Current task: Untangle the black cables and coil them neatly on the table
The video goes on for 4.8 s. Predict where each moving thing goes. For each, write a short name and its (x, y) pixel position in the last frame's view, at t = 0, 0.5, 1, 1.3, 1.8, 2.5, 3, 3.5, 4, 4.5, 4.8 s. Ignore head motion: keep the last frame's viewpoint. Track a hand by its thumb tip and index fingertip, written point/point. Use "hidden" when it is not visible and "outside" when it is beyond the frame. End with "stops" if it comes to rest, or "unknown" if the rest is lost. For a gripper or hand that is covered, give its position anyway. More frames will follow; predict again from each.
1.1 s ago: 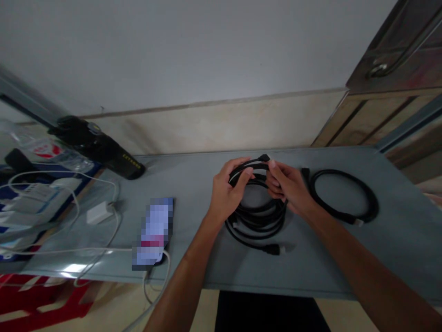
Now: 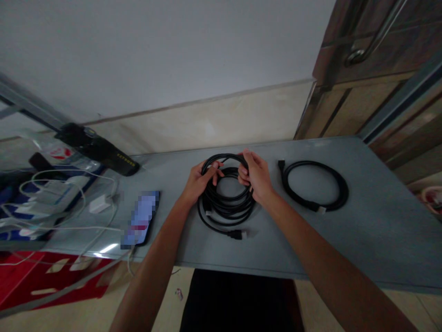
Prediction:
thick black coiled cable bundle: (227, 200) (227, 200) (227, 200) (227, 200) (227, 200) (227, 200) (227, 200) (227, 197) (232, 194) (227, 188) (227, 188)
left hand: (219, 163)/(223, 165) (216, 162)/(223, 163) (220, 166)/(224, 163) (221, 167)/(220, 166) (215, 165)/(214, 159) (221, 167)/(221, 165) (226, 179)/(224, 163) (225, 177)/(218, 174) (220, 179)/(224, 164) (215, 177)/(219, 161) (211, 175)/(215, 160)
right hand: (241, 145)/(239, 158) (236, 150)/(241, 164) (233, 153)/(244, 176) (233, 152)/(242, 172) (236, 150)/(234, 157) (225, 170)/(231, 162) (227, 180)/(230, 166) (232, 174)/(234, 171) (237, 170)/(237, 165) (256, 159)/(268, 145) (259, 162)/(265, 153)

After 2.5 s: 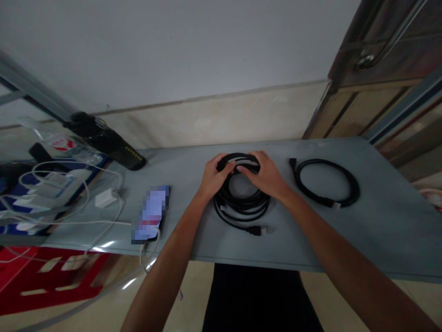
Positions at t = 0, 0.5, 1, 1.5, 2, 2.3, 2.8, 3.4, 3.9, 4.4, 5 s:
thick black coiled cable bundle: (241, 195) (241, 195) (242, 192) (246, 189) (240, 183) stops
thin black coiled cable: (326, 183) (326, 183) (326, 183) (326, 183) (326, 183) (326, 183) (326, 183) (324, 183) (334, 135) (244, 163) (233, 174)
left hand: (237, 162)/(235, 161) (240, 174)/(238, 159) (240, 173)/(232, 169) (233, 175)/(238, 159) (227, 173)/(232, 156) (223, 171)/(228, 156) (223, 170)/(230, 156) (226, 169)/(230, 156) (227, 169)/(230, 157) (226, 163)/(227, 157) (219, 153)/(225, 153)
right hand: (240, 166)/(245, 158) (240, 176)/(242, 162) (244, 170)/(246, 167) (250, 167)/(249, 162) (268, 156)/(279, 143) (270, 159)/(276, 151) (285, 174)/(304, 163) (294, 182)/(301, 183) (305, 160)/(303, 152) (238, 188)/(243, 182) (230, 191)/(236, 188)

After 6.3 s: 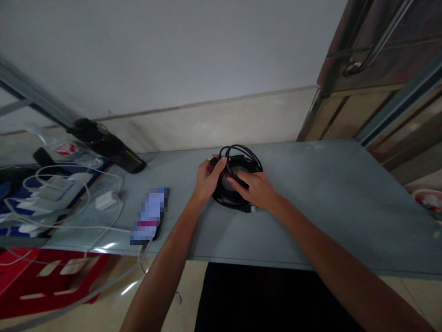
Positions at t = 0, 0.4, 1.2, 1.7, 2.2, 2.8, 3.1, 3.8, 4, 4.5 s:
thin black coiled cable: (240, 167) (237, 168) (237, 169) (230, 165) (222, 159) stops
left hand: (226, 157)/(229, 162) (221, 157)/(225, 162) (220, 154)/(228, 155) (204, 151)/(214, 157) (195, 153)/(202, 161) (198, 152)/(205, 159) stops
right hand: (228, 181)/(234, 184) (226, 184)/(234, 184) (225, 189)/(230, 186) (224, 185)/(233, 186) (243, 161)/(249, 155) (241, 163)/(245, 154) (239, 167)/(242, 157) stops

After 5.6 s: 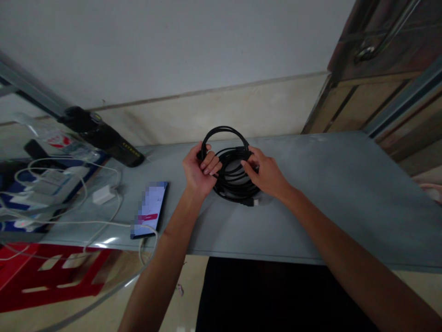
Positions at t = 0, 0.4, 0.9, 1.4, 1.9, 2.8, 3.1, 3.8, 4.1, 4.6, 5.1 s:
thin black coiled cable: (225, 152) (225, 152) (225, 152) (222, 151) (224, 150) (214, 146) (221, 147) (232, 149) (235, 149) stops
left hand: (201, 142)/(206, 149) (202, 143)/(205, 149) (201, 143)/(204, 148) (195, 141)/(202, 150) (198, 141)/(206, 148) (181, 143)/(190, 147) (189, 142)/(198, 147) (205, 137)/(215, 146) (209, 136)/(218, 147) (218, 142)/(218, 151) (219, 145)/(218, 157)
right hand: (242, 163)/(242, 149) (241, 164)/(241, 149) (241, 165)/(241, 150) (241, 159)/(245, 148) (246, 157)/(246, 148) (242, 159)/(243, 149) (245, 155)/(244, 151) (245, 151)/(253, 147) (247, 146)/(254, 149) (248, 147)/(252, 152) (250, 147)/(254, 153)

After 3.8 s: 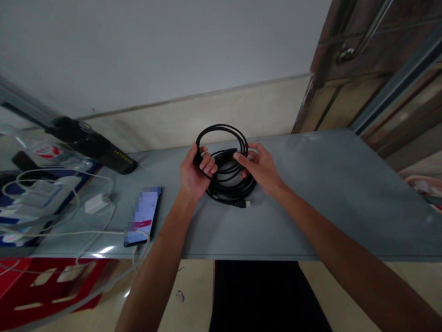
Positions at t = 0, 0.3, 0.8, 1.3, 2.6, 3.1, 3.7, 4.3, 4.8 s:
thin black coiled cable: (222, 152) (225, 152) (224, 152) (227, 154) (232, 156) (231, 162) (235, 176) stops
left hand: (195, 142)/(205, 150) (199, 141)/(208, 151) (208, 146)/(208, 155) (209, 149)/(208, 161) (217, 156)/(213, 152) (215, 165)/(217, 153) (225, 163)/(224, 157) (225, 165)/(226, 158) (194, 153)/(197, 151)
right hand: (234, 154)/(243, 149) (236, 149)/(244, 151) (237, 150)/(242, 154) (239, 150)/(244, 155) (238, 151)/(244, 156) (241, 152)/(246, 158) (240, 160)/(241, 155) (250, 145)/(250, 151) (283, 136)/(282, 148)

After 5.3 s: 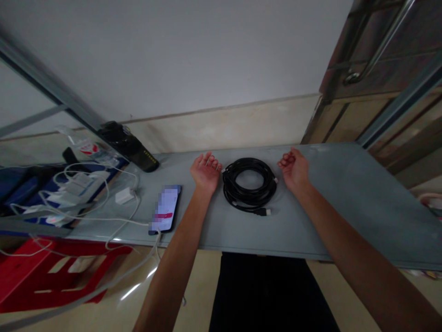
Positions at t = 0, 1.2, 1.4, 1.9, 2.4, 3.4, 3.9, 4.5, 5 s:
thick black coiled cable bundle: (249, 186) (249, 186) (249, 186) (249, 186) (250, 187) (315, 186) stops
thin black coiled cable: (249, 181) (249, 181) (249, 181) (249, 181) (250, 182) (316, 179) (357, 128) (242, 154) (244, 171)
left hand: (204, 154)/(210, 154) (204, 154)/(209, 153) (204, 155)/(209, 153) (204, 155)/(209, 153) (204, 155)/(209, 153) (205, 155)/(210, 155) (206, 154)/(210, 155) (213, 153)/(221, 154) (213, 152)/(219, 152)
right hand: (291, 145)/(290, 156) (287, 147)/(289, 155) (287, 145)/(289, 155) (285, 144)/(286, 157) (238, 217)/(245, 197) (316, 187)/(319, 188) (384, 109)/(377, 133) (238, 140)/(246, 149) (220, 196)/(230, 186)

